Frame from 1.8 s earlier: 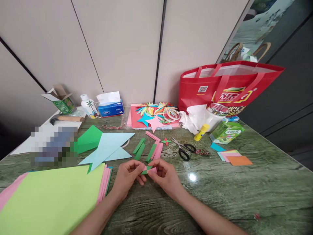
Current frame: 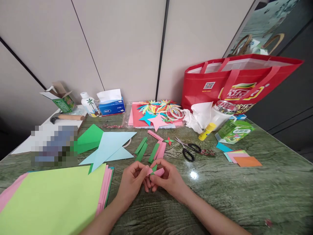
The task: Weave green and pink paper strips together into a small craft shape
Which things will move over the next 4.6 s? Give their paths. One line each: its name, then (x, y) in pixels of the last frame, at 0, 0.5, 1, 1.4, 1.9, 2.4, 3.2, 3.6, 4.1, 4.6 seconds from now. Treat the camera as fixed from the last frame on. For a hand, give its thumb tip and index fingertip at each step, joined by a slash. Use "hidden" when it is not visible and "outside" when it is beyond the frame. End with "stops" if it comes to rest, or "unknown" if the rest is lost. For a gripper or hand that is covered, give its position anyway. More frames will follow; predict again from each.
left hand: (151, 167)/(149, 175) (150, 166)/(148, 173) (153, 167)/(151, 174) (151, 165)/(150, 174) (151, 166)/(150, 172) (151, 167)/(151, 171) (150, 164)/(149, 174) (153, 172)/(150, 166) (154, 175)/(151, 166) (154, 173)/(150, 158)
right hand: (148, 177)/(151, 170) (149, 176)/(151, 169) (152, 170)/(150, 167) (153, 168)/(152, 164) (152, 169)/(151, 168) (153, 169)/(152, 169) (152, 171)/(151, 167) (155, 170)/(154, 165) (157, 173)/(154, 170) (154, 171)/(154, 163)

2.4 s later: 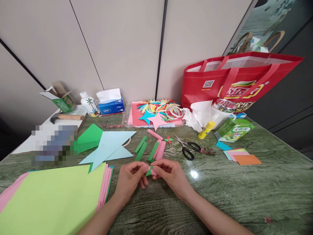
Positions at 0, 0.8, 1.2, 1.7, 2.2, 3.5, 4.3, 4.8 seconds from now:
left hand: (150, 166)/(150, 170) (149, 163)/(149, 172) (152, 171)/(149, 165) (153, 174)/(150, 164) (153, 171)/(150, 157) (152, 171)/(152, 163) (150, 166)/(149, 168) (150, 170)/(149, 170)

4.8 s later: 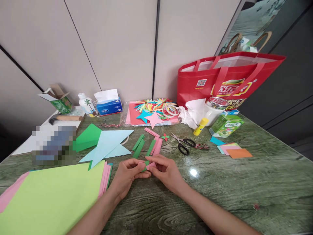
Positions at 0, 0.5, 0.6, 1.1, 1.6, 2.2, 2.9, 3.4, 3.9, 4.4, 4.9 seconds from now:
green and pink woven paper piece: (147, 166) (148, 166) (147, 165) (147, 165) (148, 165) (149, 168) (149, 174) (149, 171) (149, 173) (150, 172) (150, 170)
left hand: (147, 164)/(146, 165) (146, 162)/(146, 164) (146, 162)/(147, 164) (146, 163)/(146, 162) (150, 167)/(150, 165) (150, 169)/(150, 171) (152, 172)/(151, 178) (150, 167)/(152, 171) (152, 169)/(149, 177) (152, 168)/(148, 175) (150, 169)/(149, 168)
right hand: (150, 168)/(144, 159) (150, 168)/(145, 158) (150, 167)/(145, 158) (150, 168)/(145, 159) (150, 164)/(149, 162) (152, 167)/(151, 165) (153, 175)/(152, 173) (154, 171)/(151, 169) (152, 169)/(154, 174) (152, 166)/(153, 176) (152, 168)/(153, 171)

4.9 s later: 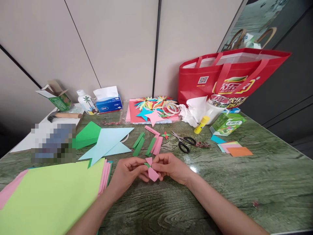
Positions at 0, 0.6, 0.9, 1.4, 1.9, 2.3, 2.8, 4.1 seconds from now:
green and pink woven paper piece: (151, 168) (150, 172) (149, 171) (151, 167) (147, 164) (147, 162) (143, 165) (143, 163)
left hand: (150, 167)/(149, 166) (151, 169)/(146, 171) (151, 168)/(145, 170) (152, 166)/(151, 164) (150, 163)/(147, 163) (149, 160)/(151, 166) (147, 162)/(145, 165) (147, 162)/(147, 167)
right hand: (152, 166)/(153, 169) (151, 171)/(155, 173) (150, 169)/(154, 173) (149, 164)/(154, 170) (147, 167)/(151, 168) (154, 167)/(147, 165) (148, 172)/(149, 171) (149, 168)/(147, 169)

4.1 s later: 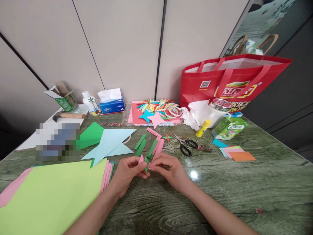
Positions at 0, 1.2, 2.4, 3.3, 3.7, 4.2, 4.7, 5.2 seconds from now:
green and pink woven paper piece: (145, 164) (146, 165) (147, 166) (152, 161) (150, 163) (151, 167) stops
left hand: (149, 163)/(149, 168) (152, 168)/(149, 163) (152, 166)/(148, 164) (145, 157)/(147, 155) (149, 162)/(148, 165) (150, 166)/(150, 167) stops
right hand: (151, 169)/(149, 170) (151, 168)/(151, 168) (152, 166)/(153, 166) (156, 158)/(159, 157) (152, 162)/(152, 160) (151, 164)/(151, 164) stops

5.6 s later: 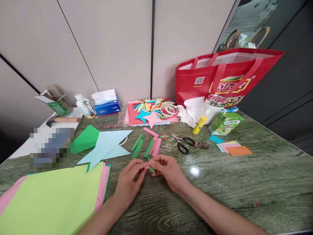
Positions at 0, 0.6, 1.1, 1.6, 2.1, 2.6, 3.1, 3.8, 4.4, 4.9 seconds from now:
green and pink woven paper piece: (150, 166) (150, 165) (149, 169) (148, 168) (148, 169) (148, 171) (145, 173) (145, 164) (144, 165) (145, 166)
left hand: (145, 170)/(151, 166) (144, 171)/(152, 167) (150, 167)/(148, 180) (151, 171)/(147, 178) (152, 173)/(146, 178) (152, 175)/(148, 183) (153, 178)/(145, 184) (146, 165)/(146, 166) stops
right hand: (149, 162)/(150, 164) (151, 162)/(151, 164) (148, 170)/(148, 165) (148, 173)/(148, 164) (149, 171)/(149, 165) (148, 168)/(149, 168) (146, 174)/(148, 176) (146, 170)/(147, 168) (147, 167)/(149, 166) (147, 169)/(149, 166)

